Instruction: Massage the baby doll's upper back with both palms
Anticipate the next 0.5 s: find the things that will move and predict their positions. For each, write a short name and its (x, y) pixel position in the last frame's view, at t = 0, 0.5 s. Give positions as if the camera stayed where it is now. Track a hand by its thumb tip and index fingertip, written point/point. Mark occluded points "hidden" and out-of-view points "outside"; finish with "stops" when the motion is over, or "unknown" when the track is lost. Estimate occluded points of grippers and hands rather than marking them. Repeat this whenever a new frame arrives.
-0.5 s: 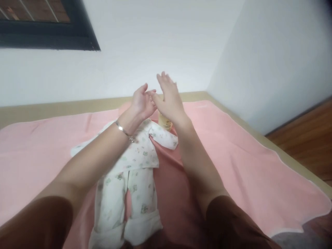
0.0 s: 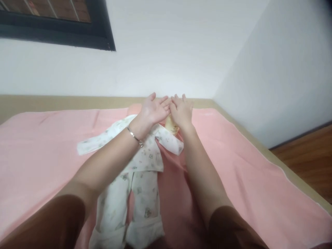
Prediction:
left hand: (155, 95)/(172, 98) (88, 91)/(117, 85)

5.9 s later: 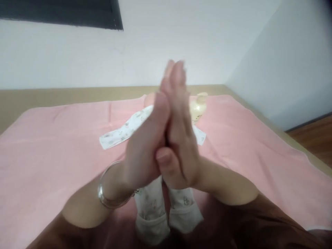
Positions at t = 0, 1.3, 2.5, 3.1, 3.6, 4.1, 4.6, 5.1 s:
baby doll in white patterned pajamas: (158, 181) (159, 152) stops
left hand: (152, 79)/(174, 64) (147, 111)/(150, 102) (147, 118)/(149, 112) (146, 118)/(148, 112) (146, 118)/(148, 112) (147, 119)/(150, 112) (147, 118)/(146, 109) (152, 120)/(150, 112)
right hand: (151, 152)/(145, 77) (156, 117)/(150, 111) (154, 122)/(152, 114) (153, 127)/(151, 116) (154, 126)/(155, 114) (157, 117)/(160, 109) (154, 117)/(155, 108) (158, 119)/(161, 111)

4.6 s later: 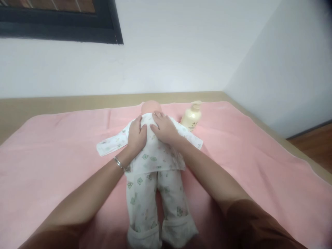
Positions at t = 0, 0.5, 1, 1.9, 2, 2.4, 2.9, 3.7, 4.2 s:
left hand: (144, 125)/(144, 116) (149, 127)/(148, 119) (150, 130)/(149, 119) (148, 126)/(146, 119) (149, 130)/(149, 123) (145, 124)/(148, 126) (152, 131)/(152, 123) (152, 131)/(152, 123) (146, 124)/(148, 123)
right hand: (151, 124)/(152, 115) (155, 127)/(158, 119) (157, 121)/(162, 116) (154, 125)/(156, 119) (154, 125)/(156, 119) (150, 135)/(150, 123) (156, 122)/(159, 118) (158, 126)/(158, 125) (157, 134)/(154, 129)

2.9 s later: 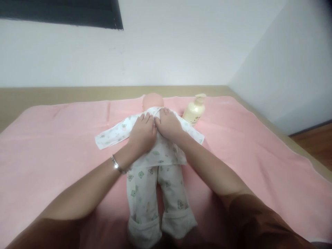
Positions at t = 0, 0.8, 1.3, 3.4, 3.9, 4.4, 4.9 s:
left hand: (153, 125)/(153, 117) (152, 125)/(153, 117) (146, 118)/(149, 117) (145, 117)/(147, 113) (146, 119)/(147, 114) (149, 123)/(147, 115) (146, 117)/(147, 114)
right hand: (157, 116)/(160, 112) (159, 120)/(159, 119) (158, 128)/(155, 123) (151, 118)/(155, 108) (152, 125)/(153, 114) (155, 118)/(161, 111) (151, 127)/(155, 115)

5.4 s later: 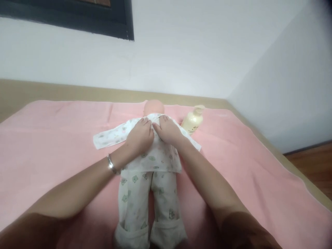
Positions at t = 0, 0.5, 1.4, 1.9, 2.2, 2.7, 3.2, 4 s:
baby doll in white patterned pajamas: (151, 160) (149, 160) (150, 160) (151, 160) (151, 160) (149, 161) (156, 166) (156, 166)
left hand: (150, 128)/(152, 126) (147, 122)/(149, 119) (145, 120)/(148, 118) (146, 121)/(150, 119) (147, 122)/(150, 118) (146, 123)/(149, 118) (154, 101)/(158, 101) (171, 97)/(186, 103)
right hand: (155, 123)/(160, 119) (149, 131)/(153, 119) (151, 126)/(150, 119) (151, 127)/(150, 119) (153, 125)/(152, 115) (150, 127)/(149, 117) (200, 98)/(197, 84) (186, 106)/(186, 103)

